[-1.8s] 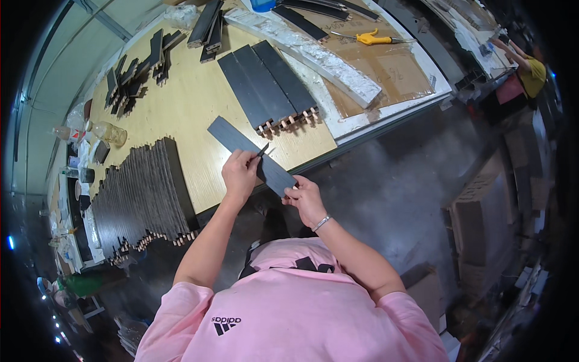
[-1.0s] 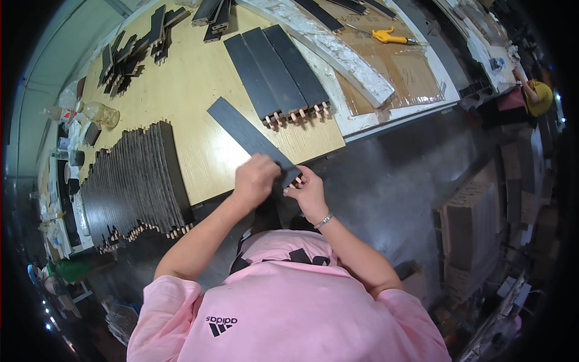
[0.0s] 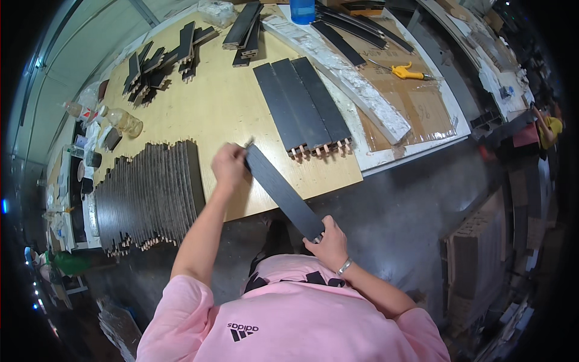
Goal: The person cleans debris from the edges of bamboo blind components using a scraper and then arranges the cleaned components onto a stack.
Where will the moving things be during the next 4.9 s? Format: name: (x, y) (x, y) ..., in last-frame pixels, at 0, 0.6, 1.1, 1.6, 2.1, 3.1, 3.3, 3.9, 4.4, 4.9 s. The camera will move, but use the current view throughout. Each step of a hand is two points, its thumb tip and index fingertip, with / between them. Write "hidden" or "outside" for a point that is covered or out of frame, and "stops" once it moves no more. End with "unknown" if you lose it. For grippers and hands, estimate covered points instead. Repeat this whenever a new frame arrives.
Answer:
small metal scraper blade: (248, 145) (253, 144) (242, 132) (299, 218) (311, 224) (264, 154) (275, 150) (326, 216) (352, 225) (363, 234)
black slat with dowel pegs: (283, 193) (283, 192) (282, 189) (280, 188) (280, 190) (290, 211) (297, 207) (356, 217) (364, 225) (374, 225)
left hand: (244, 156)/(243, 155) (252, 154)/(250, 155) (239, 141)/(238, 141) (292, 216)/(293, 216) (298, 220)/(297, 219) (260, 160)/(259, 163) (268, 159)/(267, 161) (317, 221)/(319, 224) (340, 233)/(340, 228) (353, 240)/(355, 234)
right hand: (306, 238)/(321, 225) (317, 223)/(301, 238) (320, 220)/(304, 236) (320, 243)/(309, 220) (314, 235)/(309, 224) (297, 229)/(288, 215) (294, 213)/(285, 201) (340, 231)/(346, 220) (359, 231)/(365, 216) (370, 232)/(378, 216)

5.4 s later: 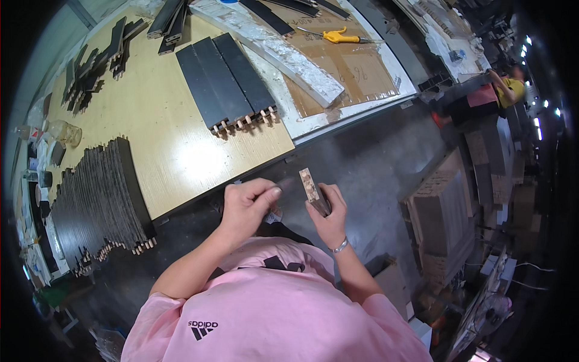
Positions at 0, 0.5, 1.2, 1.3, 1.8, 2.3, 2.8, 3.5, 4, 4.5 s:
small metal scraper blade: (282, 186) (286, 203) (290, 197) (290, 197) (294, 201) (296, 210) (287, 205) (284, 192) (296, 211) (299, 206)
black slat with dowel pegs: (318, 196) (315, 195) (319, 200) (319, 201) (318, 203) (317, 205) (317, 207) (317, 209) (319, 206) (320, 205)
left hand: (277, 193)/(278, 196) (277, 208)/(277, 208) (279, 206)/(278, 201) (282, 206)/(280, 201) (287, 213)/(284, 211) (286, 214)/(282, 213) (282, 212)/(280, 210) (278, 197)/(276, 195) (286, 218)/(284, 216) (290, 215)/(288, 212)
right hand: (309, 204)/(318, 187) (303, 207)/(319, 189) (301, 208)/(308, 196) (301, 207)/(307, 198) (312, 204)/(318, 202) (315, 205)/(321, 205) (311, 208)/(316, 206) (314, 209)/(320, 209) stops

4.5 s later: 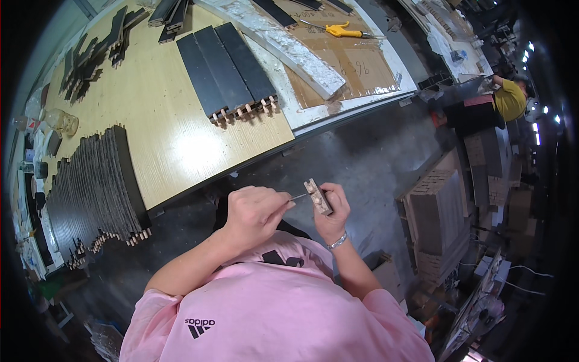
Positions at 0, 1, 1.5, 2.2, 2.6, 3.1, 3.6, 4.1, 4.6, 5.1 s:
small metal scraper blade: (299, 196) (297, 210) (280, 195) (285, 195) (284, 215) (273, 211) (217, 198) (173, 185) (142, 175) (164, 145)
black slat with dowel pegs: (319, 197) (312, 203) (314, 204) (312, 201) (307, 217) (320, 189) (254, 188) (112, 155) (122, 145) (133, 117)
left hand: (289, 206)/(287, 203) (288, 219)/(284, 218) (275, 206)/(272, 207) (273, 202)/(272, 199) (276, 217)/(277, 208) (271, 215)/(271, 210) (265, 232)/(267, 224) (151, 189)/(148, 188) (139, 186)/(137, 186) (164, 151)/(162, 143)
right hand: (316, 197)/(323, 199) (314, 202)/(321, 199) (317, 203)/(321, 199) (313, 202)/(323, 182) (307, 212)/(313, 190) (310, 198)/(312, 173) (270, 202)/(254, 168) (231, 155)/(231, 134) (243, 122)/(250, 97) (257, 140)/(264, 115)

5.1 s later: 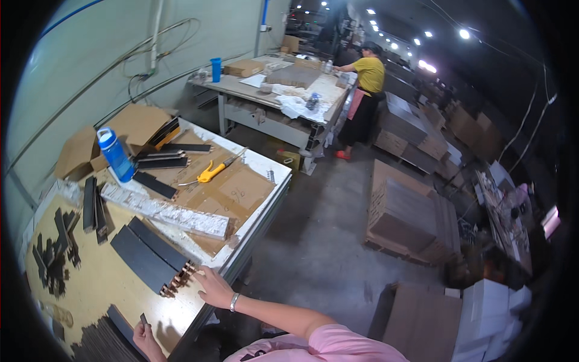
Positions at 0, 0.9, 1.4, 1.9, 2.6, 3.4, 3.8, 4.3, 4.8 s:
small metal scraper blade: (144, 319) (144, 275) (145, 286) (147, 284) (143, 311) (214, 335) (173, 312) (134, 282) (122, 287)
black slat with dowel pegs: (158, 242) (158, 242) (160, 230) (164, 227) (173, 314) stops
left hand: (146, 324)/(142, 319) (145, 279)/(150, 281) (149, 289)/(148, 283) (152, 289)/(153, 291) (144, 316)/(146, 313) (203, 332)/(203, 331) (207, 333)/(207, 331) (138, 290)/(139, 289) (127, 297)/(125, 295)
right hand: (201, 292)/(194, 273) (174, 268)/(180, 239) (179, 255)/(184, 242) (192, 249)/(194, 236) (219, 327)/(216, 321) (221, 336)/(211, 329) (228, 339)/(215, 328) (221, 338)/(216, 332) (214, 340)/(207, 328)

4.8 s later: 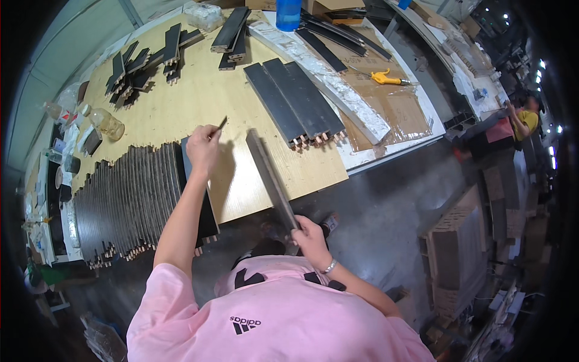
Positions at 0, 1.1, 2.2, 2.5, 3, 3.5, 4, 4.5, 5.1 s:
small metal scraper blade: (222, 124) (288, 203) (227, 211) (242, 204) (249, 201) (215, 203) (238, 210) (247, 183) (258, 143)
black slat with dowel pegs: (189, 172) (189, 172) (188, 185) (204, 179) (217, 173) (190, 181) stops
black slat with dowel pegs: (273, 183) (269, 178) (232, 179) (235, 180) (238, 170) (202, 177) (194, 180) stops
black slat with dowel pegs: (295, 96) (295, 96) (295, 96) (295, 96) (295, 96) (295, 96) (295, 96) (292, 127) (274, 172)
left hand: (220, 137)/(219, 134) (278, 213)/(277, 209) (224, 220)/(224, 216) (238, 215)/(238, 213) (243, 210)/(242, 207) (211, 215)/(210, 213) (233, 220)/(231, 215) (241, 193)/(240, 190) (252, 153)/(252, 153)
right hand: (291, 233)/(291, 216) (283, 224)/(281, 219) (257, 217)/(243, 217) (257, 220)/(247, 221) (255, 219)/(265, 213) (222, 233)/(230, 217) (291, 157)/(302, 140) (310, 178)/(328, 162) (289, 220)/(305, 199)

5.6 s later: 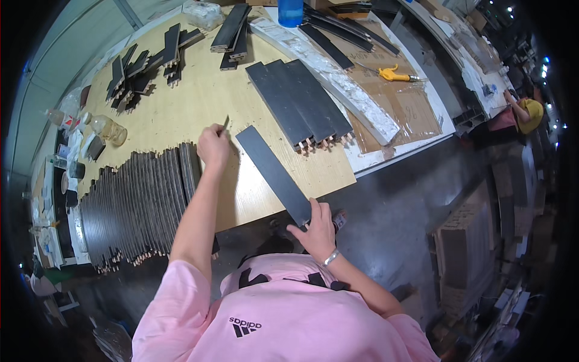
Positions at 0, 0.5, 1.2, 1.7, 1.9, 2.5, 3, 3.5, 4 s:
small metal scraper blade: (225, 123) (271, 154) (256, 139) (275, 205) (252, 140) (295, 188) (272, 179) (273, 217) (267, 219)
black slat with dowel pegs: (275, 176) (295, 155) (316, 139) (278, 166) (267, 164) (270, 167) (267, 166) stops
left hand: (225, 131)/(224, 131) (257, 154)/(260, 155) (257, 152)/(259, 153) (267, 208)/(267, 205) (245, 147)/(244, 147) (286, 197)/(285, 195) (266, 188)/(267, 185) (267, 223)/(267, 221) (264, 219)/(262, 222)
right hand: (293, 227)/(312, 202) (319, 211)/(331, 194) (339, 206)/(354, 188) (296, 211)/(315, 189) (285, 216)/(304, 191) (322, 224)/(329, 203) (302, 204)/(305, 189) (256, 180)/(249, 166) (255, 179)/(249, 169)

